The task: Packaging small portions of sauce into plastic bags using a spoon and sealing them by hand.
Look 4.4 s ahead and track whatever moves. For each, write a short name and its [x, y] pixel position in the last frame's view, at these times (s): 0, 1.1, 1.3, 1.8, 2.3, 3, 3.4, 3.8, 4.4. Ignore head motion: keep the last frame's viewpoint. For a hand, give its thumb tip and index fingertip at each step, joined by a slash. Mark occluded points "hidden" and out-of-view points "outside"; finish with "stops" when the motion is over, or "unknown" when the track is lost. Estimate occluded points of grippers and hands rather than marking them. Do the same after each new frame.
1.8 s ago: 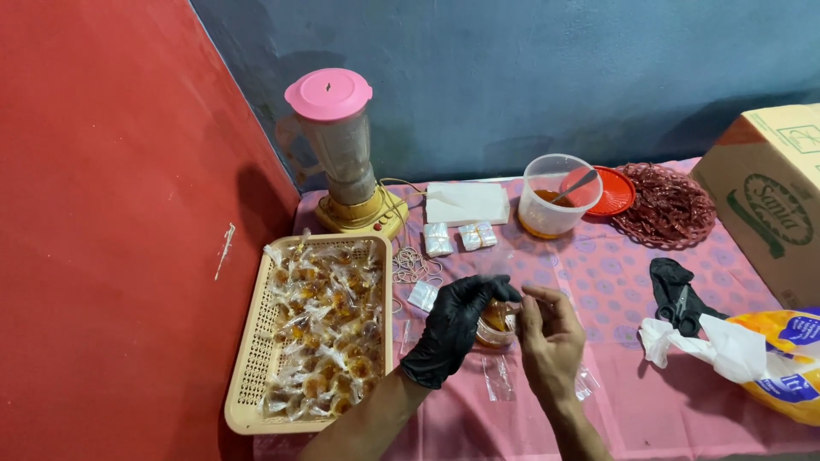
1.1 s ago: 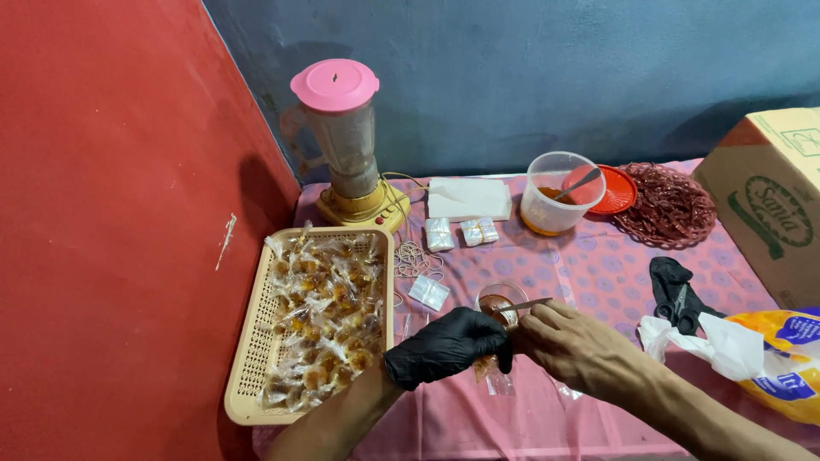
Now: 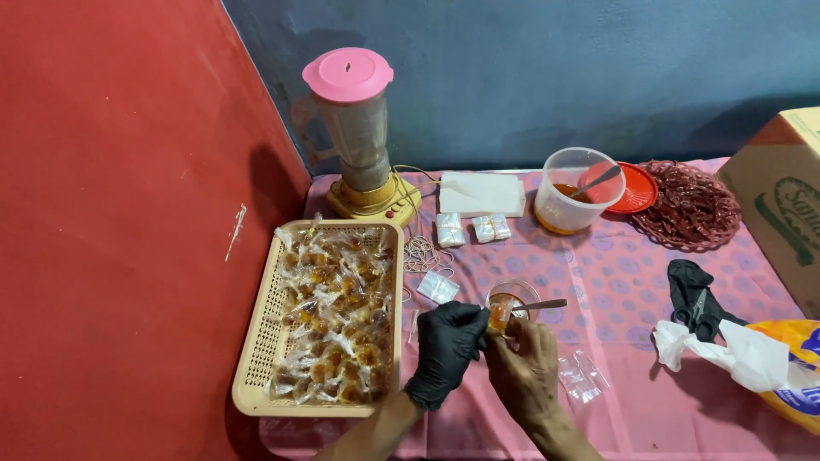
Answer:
small plastic sauce bag: [497, 319] [503, 370] [503, 369] [505, 374] [504, 380] [496, 385] [497, 383] [493, 384] [475, 368]
left hand: [486, 311]/[492, 322] [502, 356]/[499, 339] [502, 346]/[501, 339] [501, 352]/[505, 350] [497, 358]/[505, 352] [496, 353]/[500, 353] [498, 352]/[503, 350] [498, 355]/[499, 355] [490, 363]/[491, 359]
right hand: [494, 331]/[492, 338] [506, 348]/[513, 356] [515, 350]/[505, 345] [513, 360]/[518, 330] [506, 363]/[520, 294] [506, 367]/[541, 294] [505, 365]/[544, 302] [508, 364]/[498, 347] [496, 359]/[494, 359]

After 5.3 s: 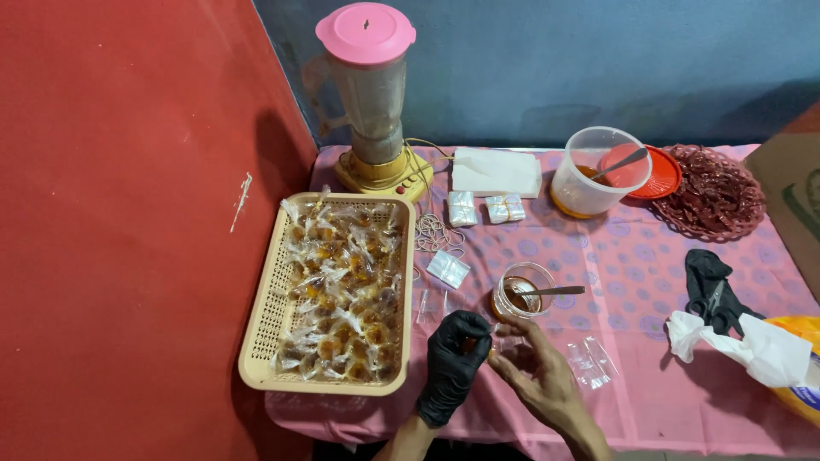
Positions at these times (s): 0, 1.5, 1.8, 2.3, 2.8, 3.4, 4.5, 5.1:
small plastic sauce bag: [502, 372] [502, 372] [525, 348] [563, 362] [589, 379] [559, 379] [593, 304] [564, 326]
left hand: [488, 336]/[484, 336] [448, 303]/[446, 290] [501, 342]/[501, 331] [512, 356]/[506, 347] [501, 356]/[491, 332] [492, 356]/[487, 333] [508, 340]/[504, 336] [495, 346]/[485, 337]
right hand: [490, 359]/[498, 320] [504, 342]/[495, 331] [522, 358]/[524, 358] [534, 356]/[519, 364] [528, 374]/[546, 338] [536, 363]/[531, 375] [531, 351]/[528, 357] [520, 352]/[516, 342]

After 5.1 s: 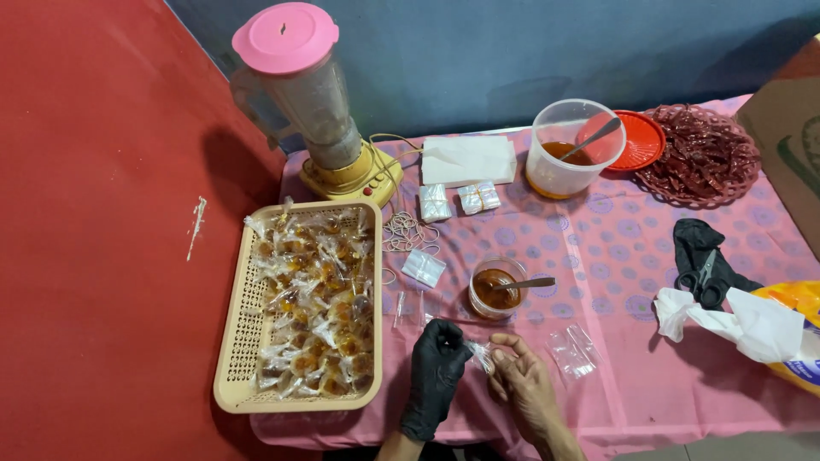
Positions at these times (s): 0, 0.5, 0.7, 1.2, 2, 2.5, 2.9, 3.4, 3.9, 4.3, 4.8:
small plastic sauce bag: [482, 356] [481, 361] [469, 364] [473, 353] [491, 358] [487, 361] [491, 357] [483, 348] [477, 354] [473, 341] [464, 335]
left hand: [471, 347]/[460, 339] [477, 377]/[465, 357] [465, 349]/[452, 341] [465, 348]/[461, 348] [459, 341]/[472, 332] [476, 351]/[484, 346] [483, 355]/[489, 342] [471, 344]/[483, 338] [465, 347]/[477, 337] [474, 353]/[471, 322] [444, 325]/[454, 312]
right hand: [494, 352]/[492, 341] [480, 361]/[492, 337] [479, 373]/[481, 347] [479, 359]/[493, 360] [484, 361]/[492, 383] [487, 361]/[486, 369] [488, 354]/[486, 362] [497, 358]/[485, 350] [483, 369]/[475, 358] [532, 285]/[527, 275] [529, 275]/[535, 282]

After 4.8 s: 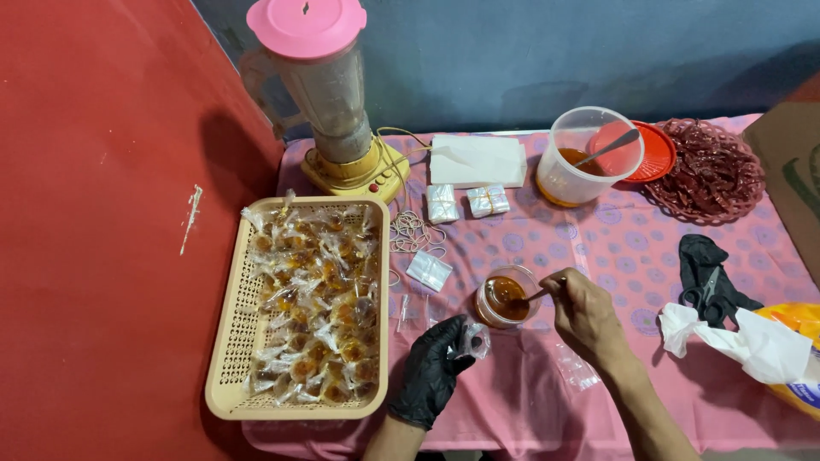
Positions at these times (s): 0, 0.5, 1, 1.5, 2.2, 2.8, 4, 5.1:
small plastic sauce bag: [471, 341] [469, 328] [470, 308] [472, 305] [481, 311] [476, 312] [465, 310] [467, 311]
metal spoon: [534, 296] [545, 291] [556, 286] [561, 286] [562, 287] [539, 311] [544, 285] [556, 289]
left hand: [451, 330]/[461, 317] [449, 317]/[456, 307] [451, 303]/[457, 293] [455, 299]/[458, 292] [477, 307]/[482, 291] [470, 306]/[477, 293] [460, 307]/[461, 292] [462, 304]/[464, 293]
right hand: [546, 285]/[552, 292] [587, 272]/[569, 279] [614, 268]/[596, 277] [616, 267]/[599, 276] [620, 261]/[597, 270] [585, 306]/[568, 305] [584, 276]/[571, 277] [613, 274]/[595, 280]

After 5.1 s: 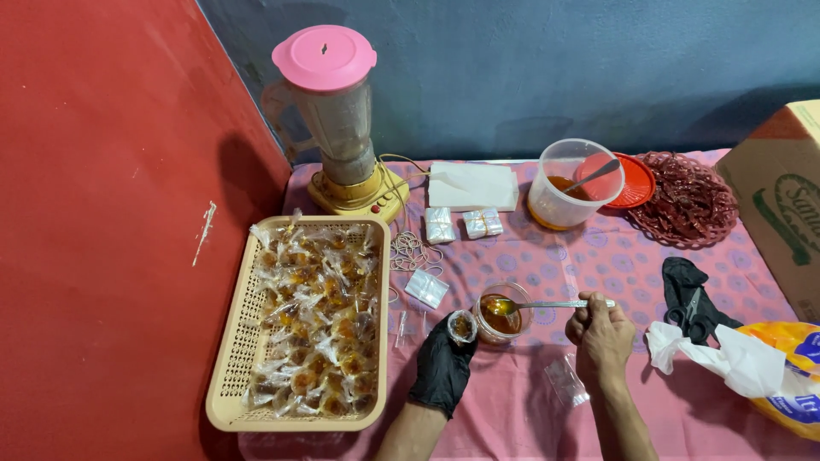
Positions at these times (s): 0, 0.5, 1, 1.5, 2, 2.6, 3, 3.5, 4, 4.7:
small plastic sauce bag: [461, 328] [468, 327] [464, 330] [463, 330] [461, 328] [465, 335] [482, 339] [489, 347] [506, 350] [510, 355]
metal spoon: [545, 305] [544, 305] [527, 321] [523, 329] [524, 319] [524, 308] stops
left hand: [456, 321]/[458, 310] [478, 335]/[474, 311] [473, 334]/[471, 312] [473, 335]/[467, 313] [466, 330]/[464, 311] [460, 324]/[466, 311] [470, 321]/[486, 316] [481, 342]/[483, 330] [505, 360]/[489, 338] [517, 363]/[497, 327]
right hand: [597, 290]/[581, 297] [594, 290]/[576, 293] [580, 318]/[561, 318] [575, 334]/[560, 331] [576, 305]/[559, 308] [549, 313]/[583, 291] [478, 358]/[487, 341] [481, 363]/[493, 338] [511, 362]/[503, 353] [520, 360]/[517, 351]

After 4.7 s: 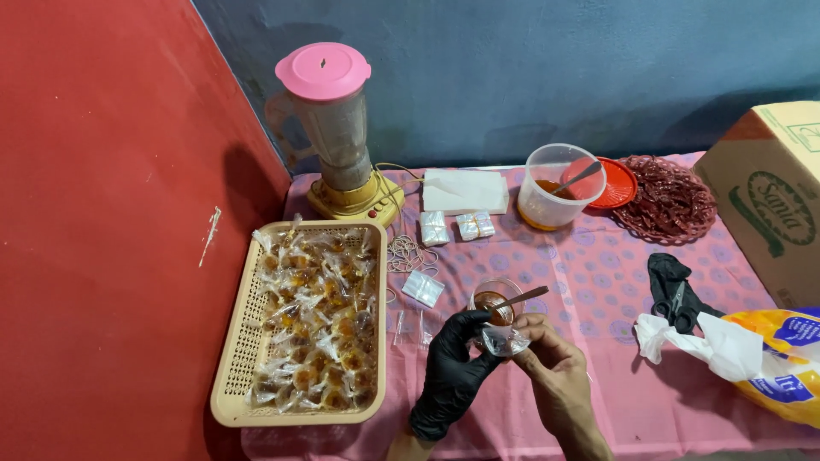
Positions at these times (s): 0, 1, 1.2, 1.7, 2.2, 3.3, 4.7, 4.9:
small plastic sauce bag: [504, 342] [493, 336] [499, 338] [506, 354] [500, 348] [485, 342] [471, 331] [477, 347]
left hand: [510, 349]/[490, 317] [504, 339]/[489, 307] [502, 342]/[489, 311] [493, 342]/[486, 315] [490, 345]/[484, 322] [492, 346]/[479, 322] [496, 344]/[487, 309] [483, 327]/[504, 298]
right hand: [513, 346]/[510, 338] [501, 343]/[499, 338] [526, 332]/[526, 330] [509, 344]/[501, 320] [512, 345]/[506, 311] [502, 350]/[509, 306] [488, 328]/[485, 328] [491, 318]/[485, 322]

